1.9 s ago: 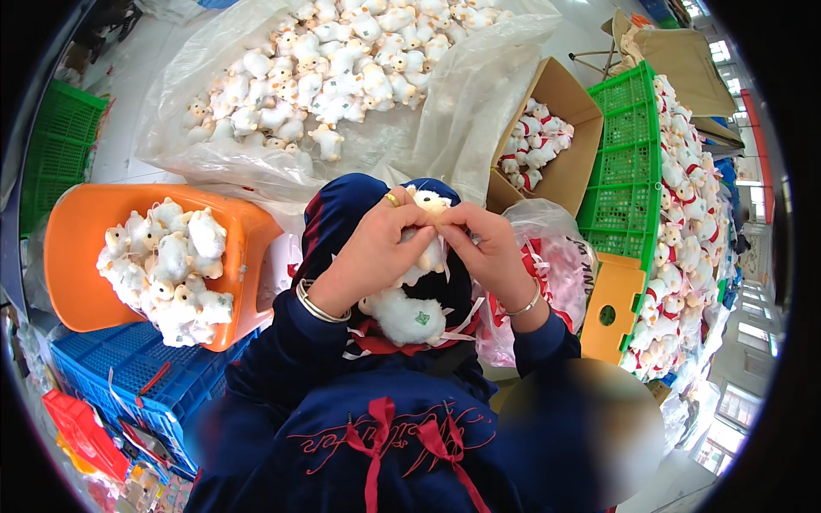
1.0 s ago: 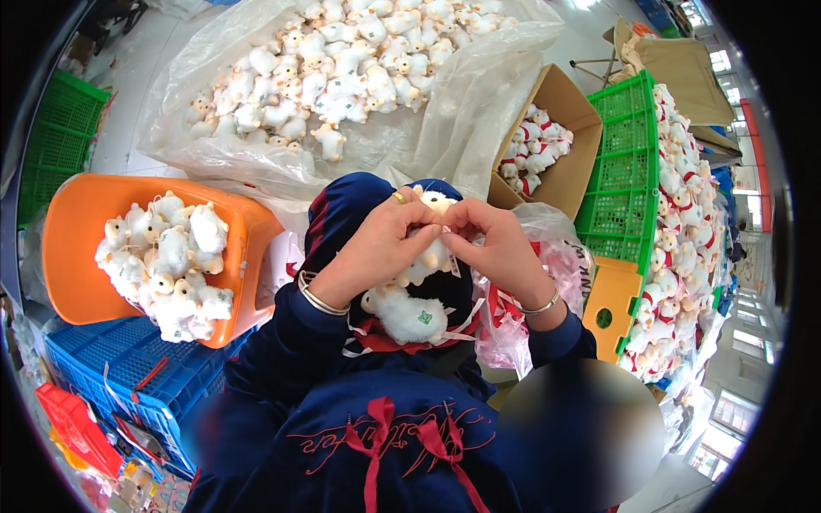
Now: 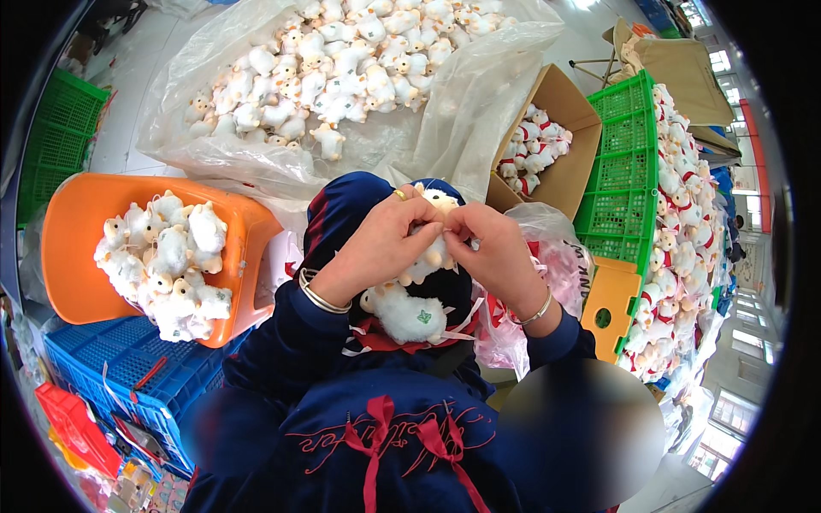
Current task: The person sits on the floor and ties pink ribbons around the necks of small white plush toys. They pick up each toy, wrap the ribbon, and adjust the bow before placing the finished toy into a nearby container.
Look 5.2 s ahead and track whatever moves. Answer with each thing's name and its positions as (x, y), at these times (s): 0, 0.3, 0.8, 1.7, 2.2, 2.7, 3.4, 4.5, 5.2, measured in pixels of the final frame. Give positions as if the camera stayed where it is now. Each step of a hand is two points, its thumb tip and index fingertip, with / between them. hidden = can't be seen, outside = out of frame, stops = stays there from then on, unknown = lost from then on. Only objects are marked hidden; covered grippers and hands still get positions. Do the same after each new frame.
white plush lamb: (434, 239) (432, 238) (430, 240) (428, 237) (424, 237) (427, 234) (419, 240) (393, 232) (396, 232)
pink ribbon with red cape: (444, 231) (444, 229) (443, 233) (433, 237) (427, 230) (433, 234) (422, 246) (389, 239) (397, 245)
left hand: (439, 228)/(432, 228) (435, 232)/(431, 231) (434, 235)/(437, 226) (418, 236)/(410, 230) (409, 234)/(403, 228) (425, 253)/(419, 230) (412, 266)/(408, 242) (373, 238)/(378, 222) (384, 249)/(386, 245)
right hand: (447, 235)/(452, 228) (446, 236)/(453, 230) (443, 237)/(450, 234) (447, 242)/(453, 235) (470, 244)/(472, 241) (468, 238)/(469, 231) (428, 252)/(435, 244) (399, 244)/(415, 236) (408, 248)/(413, 244)

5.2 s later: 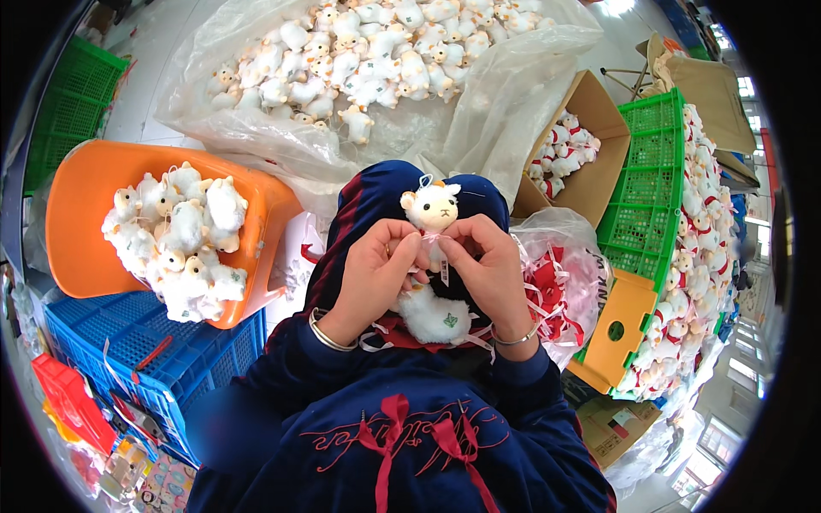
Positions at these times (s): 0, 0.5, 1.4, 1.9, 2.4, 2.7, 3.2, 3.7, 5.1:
pink ribbon with red cape: (431, 239) (440, 239) (449, 236) (446, 234) stops
left hand: (417, 242)/(418, 238) (433, 246)/(425, 240) (435, 241)/(437, 235) (429, 228)/(428, 240) (437, 227)/(435, 238) (430, 229)/(429, 242) (434, 223)/(433, 238) (430, 227)/(428, 230) (428, 223)/(422, 232)
right hand: (442, 243)/(447, 239) (457, 240)/(458, 237) (462, 242)/(462, 245) (461, 233)/(460, 236) (456, 228)/(457, 233) (460, 223)/(464, 233) (460, 225)/(458, 233) (455, 229)/(463, 238) (438, 237)/(453, 235)

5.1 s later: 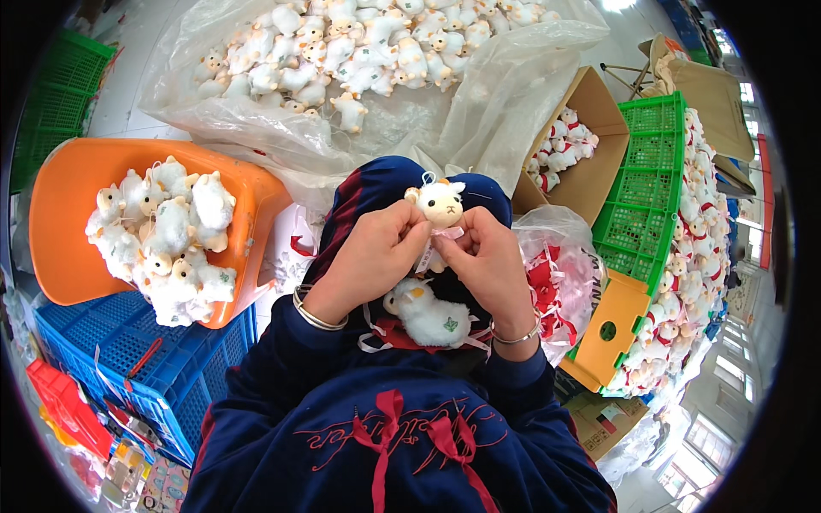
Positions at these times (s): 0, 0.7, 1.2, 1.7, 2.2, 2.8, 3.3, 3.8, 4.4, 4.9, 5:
white plush lamb: (439, 224) (437, 226) (434, 225) (434, 226) (434, 226) (436, 227) (438, 227) (439, 225) (442, 230) (514, 207) (630, 187)
pink ribbon with red cape: (440, 233) (437, 236) (436, 233) (434, 231) (438, 234) (437, 237) (439, 232) (445, 232) (443, 237) (502, 232) (623, 193)
left hand: (427, 225)/(420, 234) (430, 242)/(420, 250) (428, 247)/(418, 249) (426, 226)/(418, 232) (425, 225)/(419, 236) (420, 228)/(417, 238) (424, 221)/(419, 239) (439, 228)/(422, 239) (422, 260)/(415, 264) (408, 286)/(404, 283) (406, 284)/(402, 283)
right hand: (437, 238)/(452, 236) (449, 232)/(451, 239) (451, 219)/(451, 233) (447, 225)/(448, 232) (449, 225)/(451, 234) (455, 224)/(459, 240) (475, 218)/(464, 236) (459, 220)/(457, 228) (489, 223)/(473, 229) (506, 237)/(552, 184) (602, 212)/(639, 195)

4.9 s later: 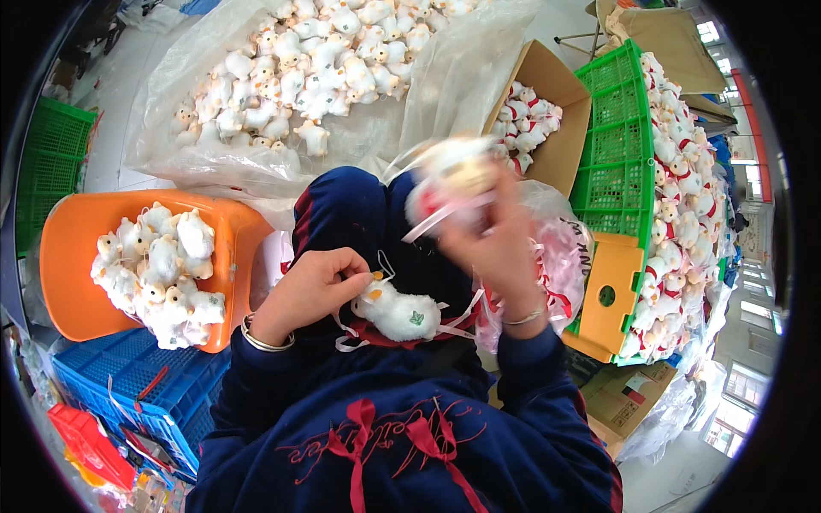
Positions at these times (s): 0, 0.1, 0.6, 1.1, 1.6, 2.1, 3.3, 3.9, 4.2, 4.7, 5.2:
white plush lamb: (452, 183) (578, 137) hidden hidden hidden hidden hidden hidden hidden hidden hidden
pink ribbon with red cape: (445, 210) (572, 145) hidden hidden hidden hidden hidden hidden hidden hidden hidden
white plush lamb: (399, 312) (399, 312) (399, 312) (380, 300) (472, 261) (448, 318) (389, 302) (373, 263) (372, 267) (383, 260) (390, 224)
pink ribbon with red cape: (380, 332) (378, 333) (371, 329) (362, 328) (378, 302) (369, 236) (425, 265) (338, 267) (337, 269) (353, 259) (359, 222)
left hand: (369, 280)/(367, 280) (367, 278)/(366, 280) (342, 262)/(341, 259) (353, 313)/(352, 302) (348, 303)/(349, 297) (352, 255)/(362, 243) (386, 332)/(398, 288) (368, 278)/(359, 260) (370, 281)/(360, 257) (380, 275)/(359, 257) (386, 226)/(365, 231)
right hand: (449, 214)/(487, 153) (552, 169)/(592, 143) (536, 246)/(537, 245) (381, 325)/(386, 287) (478, 290)/(460, 219) (473, 343)/(436, 297) (450, 257)/(433, 247) (406, 264)/(403, 233) (404, 262)/(399, 258) (413, 259)/(415, 257) (415, 229)/(418, 229)

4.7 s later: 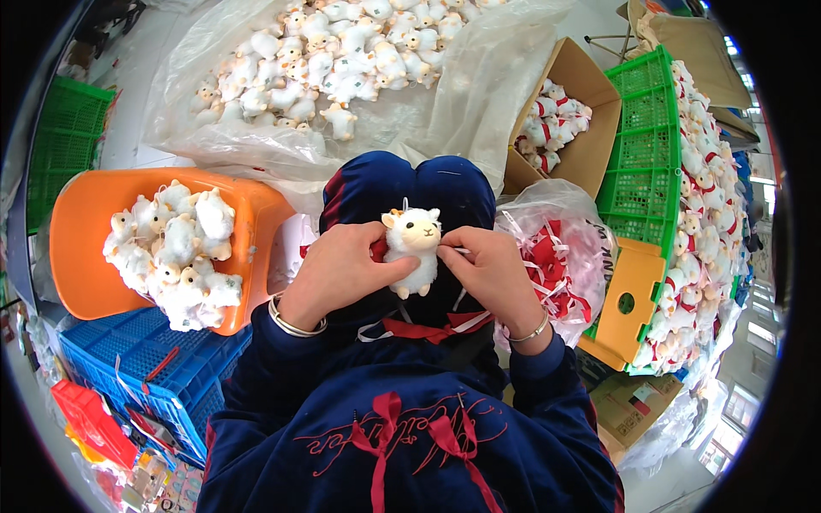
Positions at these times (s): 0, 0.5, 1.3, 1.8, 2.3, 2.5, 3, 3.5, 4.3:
white plush lamb: (410, 250) (420, 214) (418, 214) (412, 213) (412, 213) (415, 213) (418, 214) stops
pink ribbon with red cape: (380, 248) (389, 210) (390, 215) (434, 209) (387, 205) (390, 198) (423, 202) (441, 201) (426, 198)
left hand: (406, 265)/(385, 245) (417, 215)/(393, 219) (401, 221)/(398, 218) (394, 190)/(401, 187) (382, 214)/(380, 213) (395, 212)/(394, 207) (413, 209)/(417, 198) (436, 193)/(439, 185) (426, 194)/(435, 183)
right hand: (441, 252)/(443, 249) (446, 220)/(449, 221) (433, 220)/(438, 213) (430, 213)/(431, 204) (429, 212)/(431, 203) (431, 213)/(432, 204) (436, 211)/(438, 203) (434, 212)/(437, 202) (455, 203)/(454, 210)

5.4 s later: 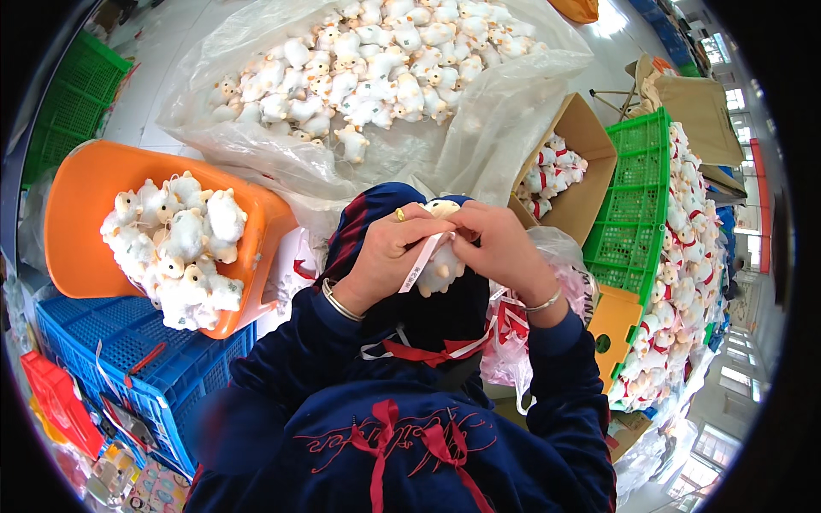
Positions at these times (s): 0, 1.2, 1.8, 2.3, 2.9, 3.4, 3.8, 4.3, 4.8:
pink ribbon with red cape: (439, 239) (427, 252) (442, 236) (444, 236) (447, 239) (451, 240) (446, 237) (449, 234) (456, 237)
left hand: (442, 242)/(450, 227) (427, 255)/(440, 251) (437, 241)/(431, 243) (437, 241)/(439, 235) (438, 245)/(437, 240) (437, 244)/(432, 246) (438, 243)/(439, 242) stops
right hand: (453, 238)/(451, 231) (432, 247)/(436, 232) (445, 245)/(444, 241) (449, 237)/(446, 239) (460, 238)/(464, 242) (472, 246)/(468, 256) (454, 245)/(447, 239) (461, 232)/(460, 227) (473, 258)/(471, 240)

